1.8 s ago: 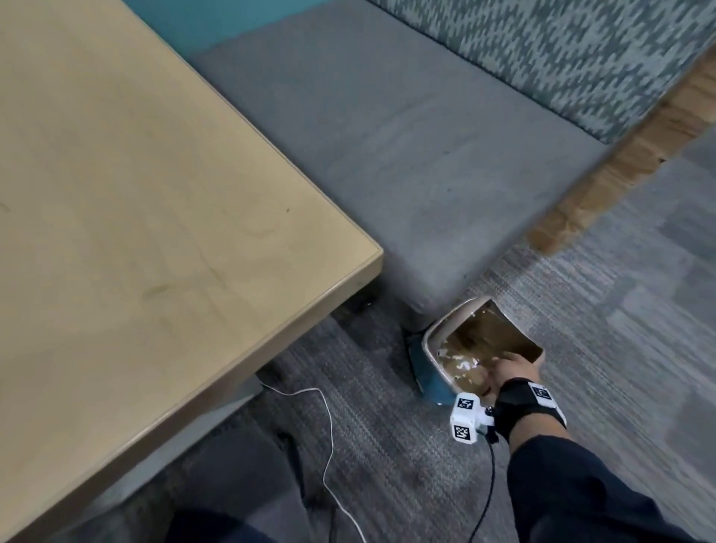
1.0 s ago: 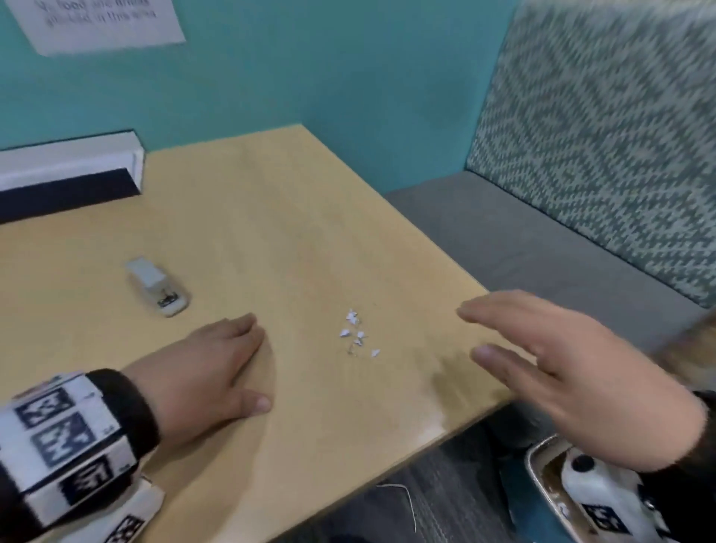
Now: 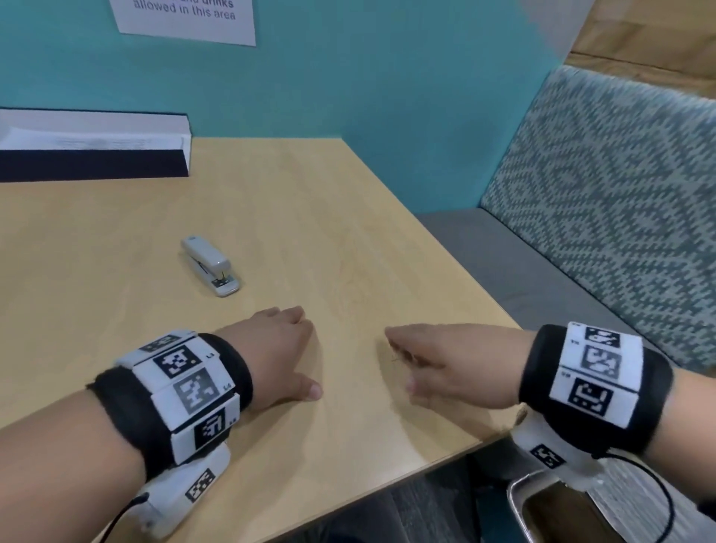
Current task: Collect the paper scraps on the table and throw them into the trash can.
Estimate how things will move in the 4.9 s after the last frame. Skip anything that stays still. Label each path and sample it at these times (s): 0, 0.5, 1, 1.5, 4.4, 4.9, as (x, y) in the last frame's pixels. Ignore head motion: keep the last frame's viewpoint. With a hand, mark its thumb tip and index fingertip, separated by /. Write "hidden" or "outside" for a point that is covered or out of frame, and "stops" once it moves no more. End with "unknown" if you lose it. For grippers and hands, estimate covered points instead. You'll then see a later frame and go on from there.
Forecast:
bunch of white paper scraps: (396, 344) (403, 349) (402, 354) stops
right hand: (402, 373)/(395, 342) (412, 343)/(388, 330) (407, 345)/(412, 348) (427, 341)/(420, 344) unknown

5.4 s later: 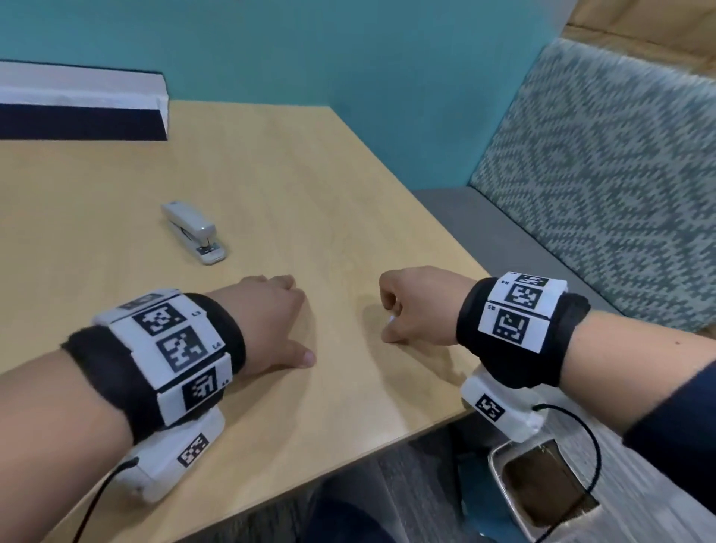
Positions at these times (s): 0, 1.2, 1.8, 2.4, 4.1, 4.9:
bunch of white paper scraps: (392, 318) hidden (449, 304) hidden hidden hidden
left hand: (317, 354)/(296, 301) (316, 357)/(293, 310) (317, 358)/(291, 323) unknown
right hand: (384, 333)/(391, 312) (418, 302)/(412, 303) (446, 295)/(450, 288) unknown

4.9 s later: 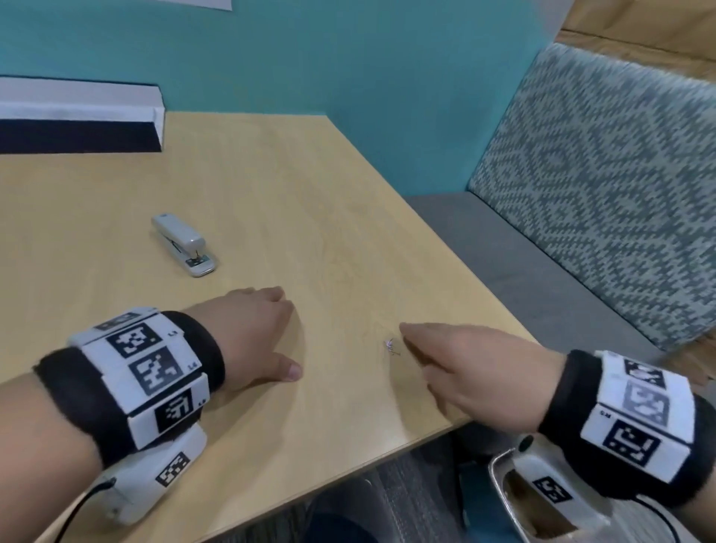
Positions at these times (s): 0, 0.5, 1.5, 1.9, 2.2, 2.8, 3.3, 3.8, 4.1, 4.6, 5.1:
right hand: (435, 362)/(421, 358) (400, 358)/(389, 342) (381, 357)/(386, 339) (381, 339)/(389, 340) (387, 334)/(390, 338) (407, 326)/(403, 328) (497, 303)/(514, 301) unknown

